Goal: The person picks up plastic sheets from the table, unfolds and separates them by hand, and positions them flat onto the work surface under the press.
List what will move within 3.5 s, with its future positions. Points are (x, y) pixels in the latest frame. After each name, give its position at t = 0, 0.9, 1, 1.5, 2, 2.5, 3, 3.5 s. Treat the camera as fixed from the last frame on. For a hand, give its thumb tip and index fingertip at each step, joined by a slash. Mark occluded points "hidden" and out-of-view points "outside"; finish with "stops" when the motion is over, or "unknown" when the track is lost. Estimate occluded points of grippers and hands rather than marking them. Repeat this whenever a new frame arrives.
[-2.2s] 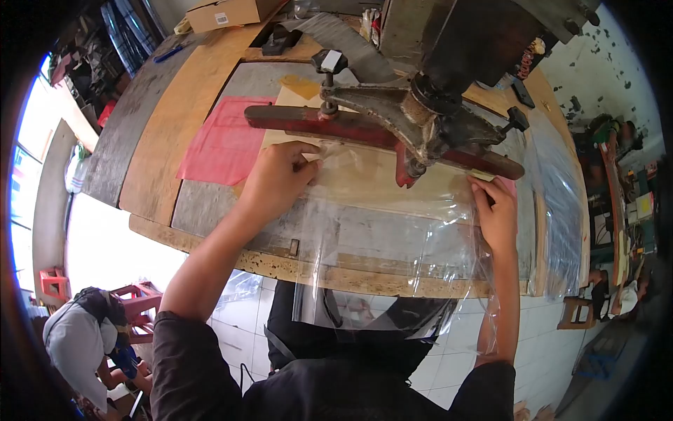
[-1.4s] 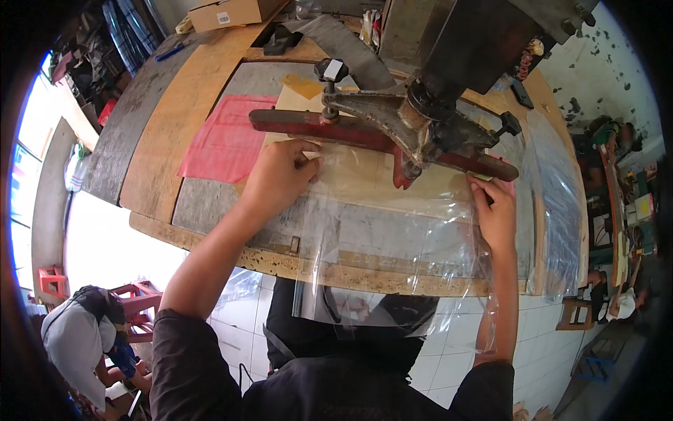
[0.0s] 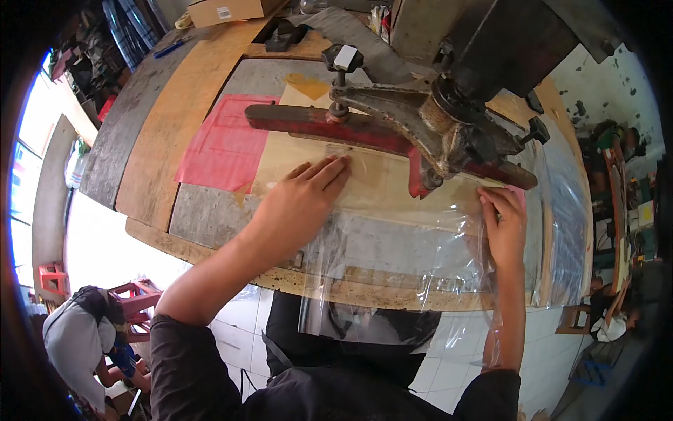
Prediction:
clear plastic sheet: (400, 248) (405, 252) (406, 253) (410, 261) (413, 279) (424, 285) (415, 272) (421, 282)
left hand: (321, 199)/(344, 168) (322, 195)/(345, 170) (323, 195)/(347, 170) (321, 214)/(335, 189) (300, 257)/(304, 238) (296, 256)/(301, 241) unknown
right hand: (487, 202)/(483, 189) (488, 199)/(486, 189) (487, 202)/(486, 192) (495, 220)/(493, 210) (508, 258)/(507, 248) stops

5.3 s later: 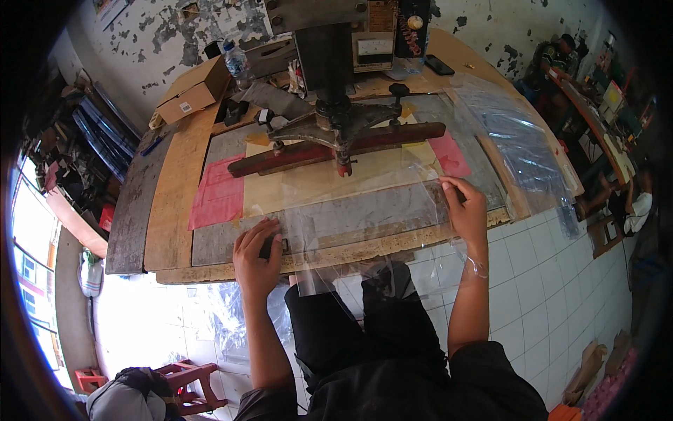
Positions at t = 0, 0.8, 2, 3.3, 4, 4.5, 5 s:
clear plastic sheet: (368, 229) (366, 229) (372, 229) (384, 233) (360, 251) (358, 248) (358, 242)
left hand: (277, 238)/(277, 230) (276, 238)/(276, 230) (276, 241)/(273, 232) (295, 252)/(279, 231) (259, 241)/(261, 239) (263, 212)/(262, 205) (275, 222)/(272, 200)
right hand: (446, 184)/(444, 179) (445, 183)/(444, 179) (445, 184)/(444, 180) (467, 204)/(468, 186) (444, 224)/(441, 189) (437, 237)/(430, 204) (418, 213)/(421, 185)

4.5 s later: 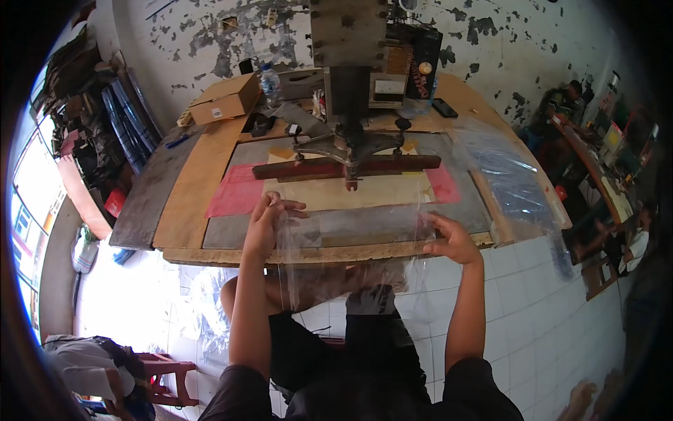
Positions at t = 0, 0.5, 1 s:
left hand: (280, 206)/(280, 200) (288, 217)/(289, 199) (299, 218)/(304, 219)
right hand: (423, 246)/(420, 219) (409, 224)/(414, 202) (423, 214)/(423, 199)

